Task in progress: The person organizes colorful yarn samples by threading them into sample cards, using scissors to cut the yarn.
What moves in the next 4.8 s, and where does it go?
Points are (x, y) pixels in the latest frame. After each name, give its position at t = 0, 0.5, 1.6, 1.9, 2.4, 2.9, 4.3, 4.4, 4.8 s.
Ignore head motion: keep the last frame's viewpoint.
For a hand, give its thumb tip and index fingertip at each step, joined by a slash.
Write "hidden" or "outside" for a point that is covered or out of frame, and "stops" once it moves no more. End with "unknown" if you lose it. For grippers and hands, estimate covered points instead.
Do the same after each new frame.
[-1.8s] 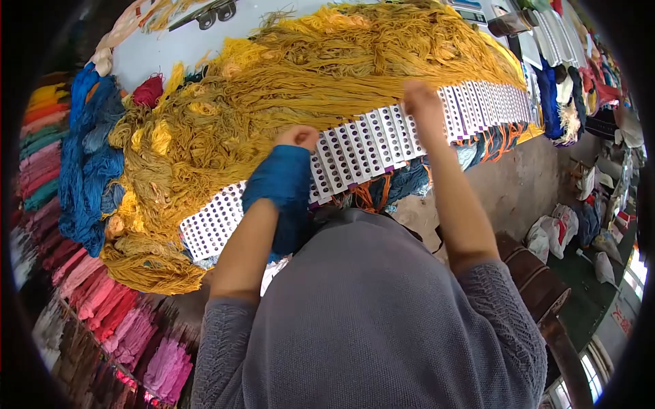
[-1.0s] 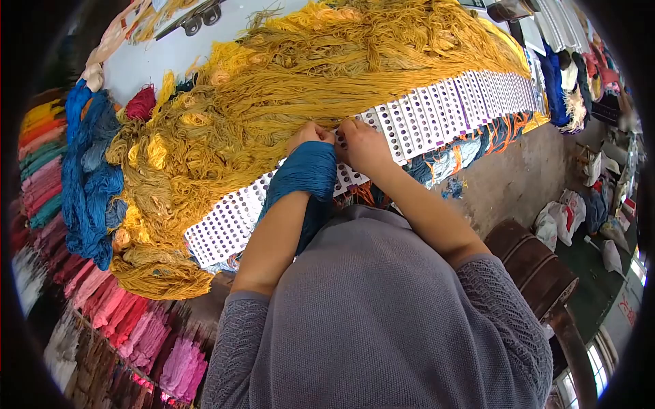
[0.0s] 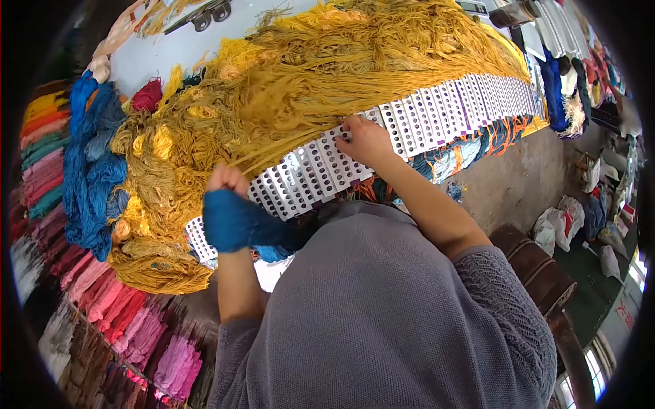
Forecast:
teal blue yarn skein: (241, 223) (189, 278) (208, 316) (212, 325) (208, 331) (219, 297) (291, 183) (287, 181) (304, 181)
mustard yellow yarn strand: (281, 146) (225, 186) (230, 219) (230, 226) (223, 239) (201, 238) (417, 106) (413, 107) (406, 107)
left hand: (219, 163)/(222, 184) (127, 236)/(140, 254) (146, 289)/(164, 305) (154, 296)/(172, 306) (144, 327)/(160, 330) (187, 241)/(226, 209) (327, 125)/(324, 113) (317, 109)/(313, 96) (338, 130)/(334, 128)
right hand: (340, 139)/(350, 129) (339, 142)/(349, 128) (327, 118)/(343, 111) (311, 84)/(320, 83) (321, 107)/(329, 104) (235, 233)/(238, 219) (359, 127)/(359, 124) (348, 135)/(349, 133) (343, 129)/(347, 125)

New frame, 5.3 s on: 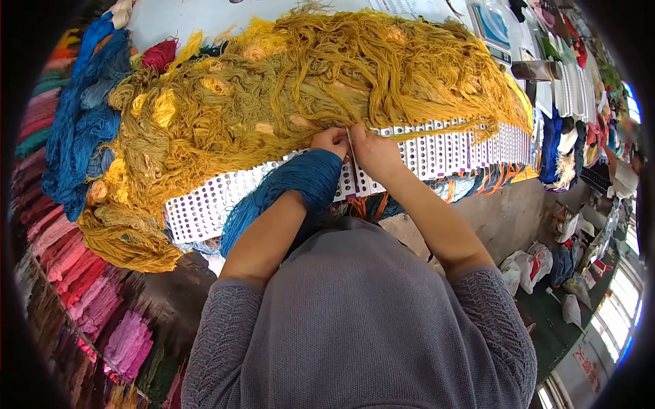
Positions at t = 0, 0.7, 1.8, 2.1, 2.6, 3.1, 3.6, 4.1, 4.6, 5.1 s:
teal blue yarn skein: (299, 184) (294, 179) (277, 195) (273, 195) (277, 194) (290, 187) (287, 194) (197, 218) (218, 255) (249, 352)
mustard yellow yarn strand: (420, 134) (412, 134) (416, 134) (413, 134) (409, 134) (411, 132) (392, 135) (259, 144) hidden hidden
white perforated sample card: (353, 164) (351, 165) (364, 170) (364, 170) (364, 170) (364, 170) (364, 170) (364, 170) hidden hidden
left hand: (346, 138)/(350, 135) (339, 138)/(334, 136) (324, 142)/(338, 152) (313, 133)/(325, 132) (319, 141)/(320, 144) (339, 130)/(351, 129) (313, 140)/(324, 148) (164, 155)/(164, 155) (214, 183)/(206, 166) (278, 360)/(263, 339)
right hand: (357, 143)/(361, 138) (359, 144)/(366, 132) (364, 139)/(369, 137) (371, 132)/(372, 137) (369, 133)/(370, 139) (390, 129)/(383, 137) (349, 152)/(359, 138) (350, 153)/(361, 144) (262, 270)/(247, 225) (291, 323)/(287, 309)

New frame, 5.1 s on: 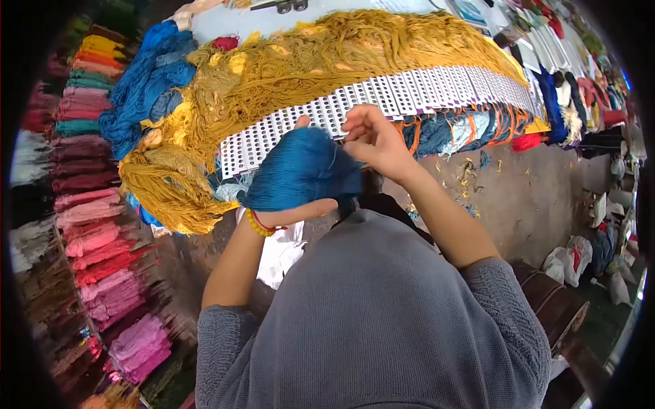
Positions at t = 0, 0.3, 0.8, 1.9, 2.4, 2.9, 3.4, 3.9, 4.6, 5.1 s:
teal blue yarn skein: (299, 170) (353, 163) (571, 154) (573, 179) (550, 127) (545, 103) (577, 127) (600, 164) (597, 170) (597, 157)
large scissors with yellow and silver handles: hidden hidden hidden (551, 105) (551, 105) (545, 98) (587, 156) (589, 203) (590, 205) (599, 189)
left hand: (332, 200)/(322, 129) (321, 136)/(358, 87) (610, 201)/(634, 188) (623, 179)/(614, 157) (562, 140)/(555, 145) (553, 104)/(549, 114) (572, 101)/(579, 115) (603, 139)/(604, 146) (601, 143)/(602, 148) (602, 128)/(602, 132)
right hand: (348, 152)/(346, 120) (373, 239)/(373, 224) (549, 150)/(542, 131) (535, 232)/(530, 223) (548, 123)/(548, 123) (544, 116)/(547, 115) (580, 168)/(574, 168) (581, 215)/(575, 209) (581, 218)/(577, 208) (581, 193)/(589, 180)

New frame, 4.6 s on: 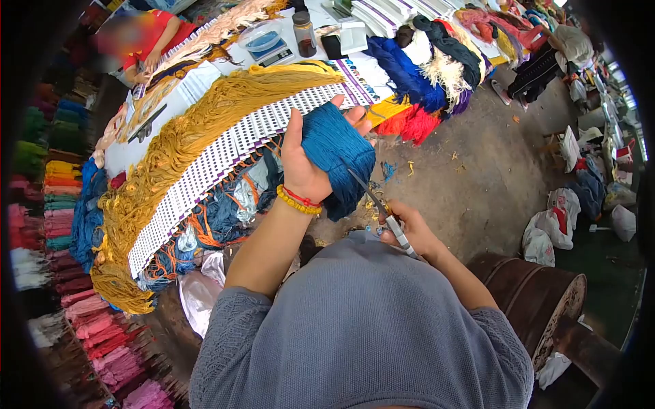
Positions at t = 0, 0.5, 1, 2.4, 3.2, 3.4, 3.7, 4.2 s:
teal blue yarn skein: (338, 151) (265, 154) (228, 181) (221, 247) (174, 200) (168, 182) (180, 165) (175, 206)
large scissors with yellow and silver handles: (385, 211) (352, 185) (287, 151) (146, 190) (236, 189) (228, 227) (202, 247) (218, 234)
left hand: (289, 110)/(343, 101) (219, 114)/(268, 95) (188, 108)/(224, 103) (221, 229)/(233, 195) (119, 151)/(139, 127) (125, 141)/(144, 121) (140, 124)/(156, 107) (165, 183)/(168, 193)
right hand: (379, 239)/(385, 220) (311, 216)/(338, 179) (275, 196)/(262, 170) (162, 205)/(169, 180) (222, 216)/(239, 201) (220, 247)/(235, 239) (210, 271)/(212, 255) (214, 246)/(227, 261)

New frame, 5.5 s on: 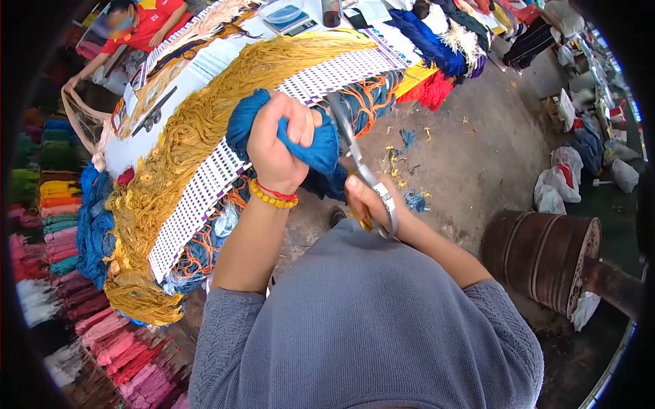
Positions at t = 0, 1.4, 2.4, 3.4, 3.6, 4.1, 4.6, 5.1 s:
teal blue yarn skein: (297, 138) (316, 158) (369, 177) (258, 290) (230, 287) (198, 299) (183, 293) (165, 293)
large scissors with yellow and silver handles: (358, 164) (296, 76) (491, 153) (344, 239) (324, 243) (277, 254) (210, 232) (188, 224)
left hand: (277, 97)/(288, 122) (259, 102)/(317, 71) (264, 187)/(319, 94) (173, 295)/(173, 261) (159, 294)/(157, 264) (143, 304)/(137, 283) (146, 292)/(144, 277) (132, 288)/(136, 271)
right hand: (349, 178)/(359, 201) (299, 102)/(306, 71) (487, 175)/(478, 154) (360, 264)/(356, 244) (339, 269)/(337, 246) (290, 281)/(291, 260) (220, 274)/(228, 263) (210, 262)/(213, 251)

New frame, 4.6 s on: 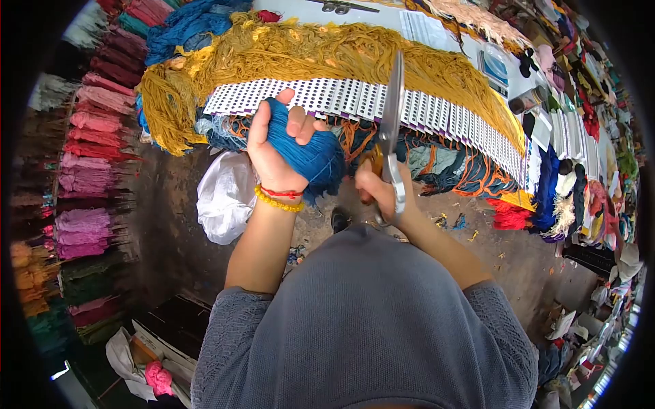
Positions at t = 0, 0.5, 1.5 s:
teal blue yarn skein: (307, 153) (267, 130) (224, 93)
large scissors with yellow and silver handles: (389, 145) (390, 119) (298, 120)
left hand: (264, 107)/(290, 94) (242, 86)/(264, 80) (244, 54)/(250, 53)
right hand: (355, 179)/(364, 178) (371, 165)/(372, 158) (279, 144)/(289, 133)

